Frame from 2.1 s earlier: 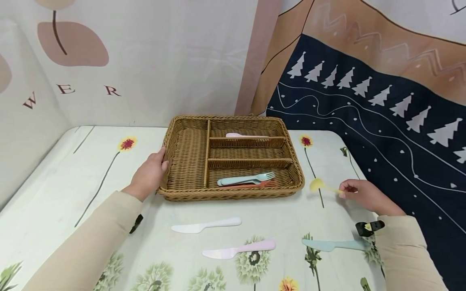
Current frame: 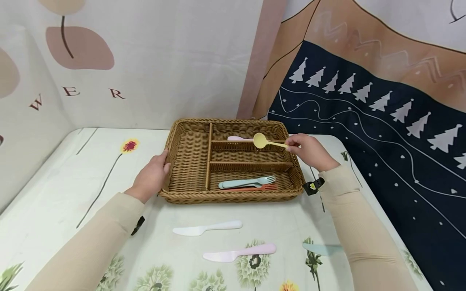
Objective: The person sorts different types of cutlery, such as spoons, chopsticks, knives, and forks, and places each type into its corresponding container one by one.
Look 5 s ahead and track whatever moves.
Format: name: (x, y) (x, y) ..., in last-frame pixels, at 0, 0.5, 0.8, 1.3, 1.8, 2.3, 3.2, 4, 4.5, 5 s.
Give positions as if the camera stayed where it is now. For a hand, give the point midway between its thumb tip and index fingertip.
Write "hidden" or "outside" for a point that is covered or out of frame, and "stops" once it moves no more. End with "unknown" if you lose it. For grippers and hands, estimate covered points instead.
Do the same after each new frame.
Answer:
yellow plastic spoon: (272, 143) (257, 131) (252, 130) (247, 130) (245, 135) (243, 138) stops
right hand: (281, 149) (267, 136) (260, 134) (255, 133) (253, 136) (251, 138) (250, 138) (251, 127) (248, 130) (245, 144)

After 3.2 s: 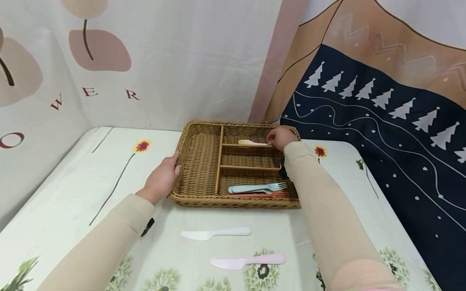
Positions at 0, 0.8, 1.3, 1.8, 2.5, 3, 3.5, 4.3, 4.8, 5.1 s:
right hand: (262, 141) (263, 131) (260, 134) (257, 148) (253, 178) (242, 208) (239, 232) (244, 257) (246, 262) (245, 261)

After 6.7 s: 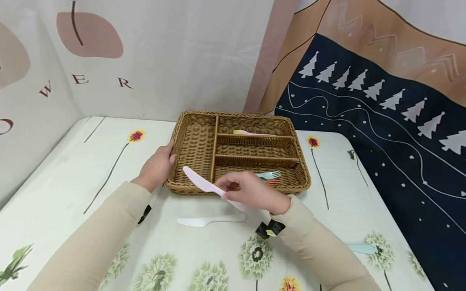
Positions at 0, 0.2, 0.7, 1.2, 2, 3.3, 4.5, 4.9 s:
pink plastic knife: (216, 189) (209, 177) (196, 151) (189, 140) (184, 145) (185, 158) stops
right hand: (212, 193) (204, 182) (190, 155) (182, 141) (175, 144) (178, 153) (175, 144) (176, 156)

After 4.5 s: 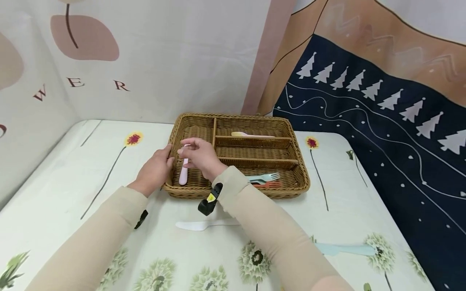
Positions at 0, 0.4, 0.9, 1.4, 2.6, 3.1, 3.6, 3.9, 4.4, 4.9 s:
white plastic knife: (210, 223) (210, 223) (210, 223) (210, 223) (210, 223) (211, 224) (211, 225) (207, 218) (199, 198) (186, 170)
right hand: (173, 147) (174, 159) (178, 186) (191, 207) (209, 223) (212, 226) (210, 227) (207, 221) (196, 202) (183, 178)

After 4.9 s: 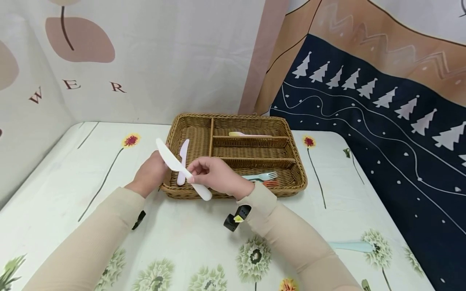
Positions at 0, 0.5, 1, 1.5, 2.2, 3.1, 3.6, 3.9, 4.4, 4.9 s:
white plastic knife: (183, 170) (180, 154) (179, 148) (178, 151) (179, 154) (178, 163) stops
right hand: (180, 179) (174, 161) (171, 153) (169, 152) (170, 156) (170, 160) (169, 155) (171, 147) (169, 140) (179, 144)

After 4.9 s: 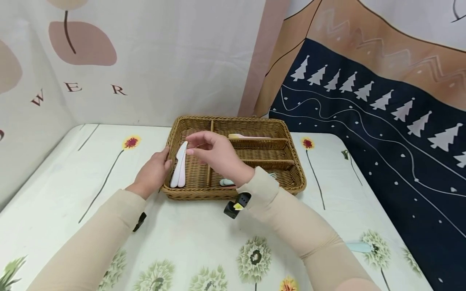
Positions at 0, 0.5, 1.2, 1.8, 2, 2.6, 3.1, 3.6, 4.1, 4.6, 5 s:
mint green plastic knife: (354, 247) (354, 247) (354, 247) (354, 247) (354, 247) (354, 247) (354, 247) (354, 247) (336, 244) (334, 244) (328, 228)
right hand: (180, 146) (217, 163) (256, 185) (288, 194) (296, 198) (315, 222) (326, 235) (330, 243) (331, 247) (329, 249) (321, 231)

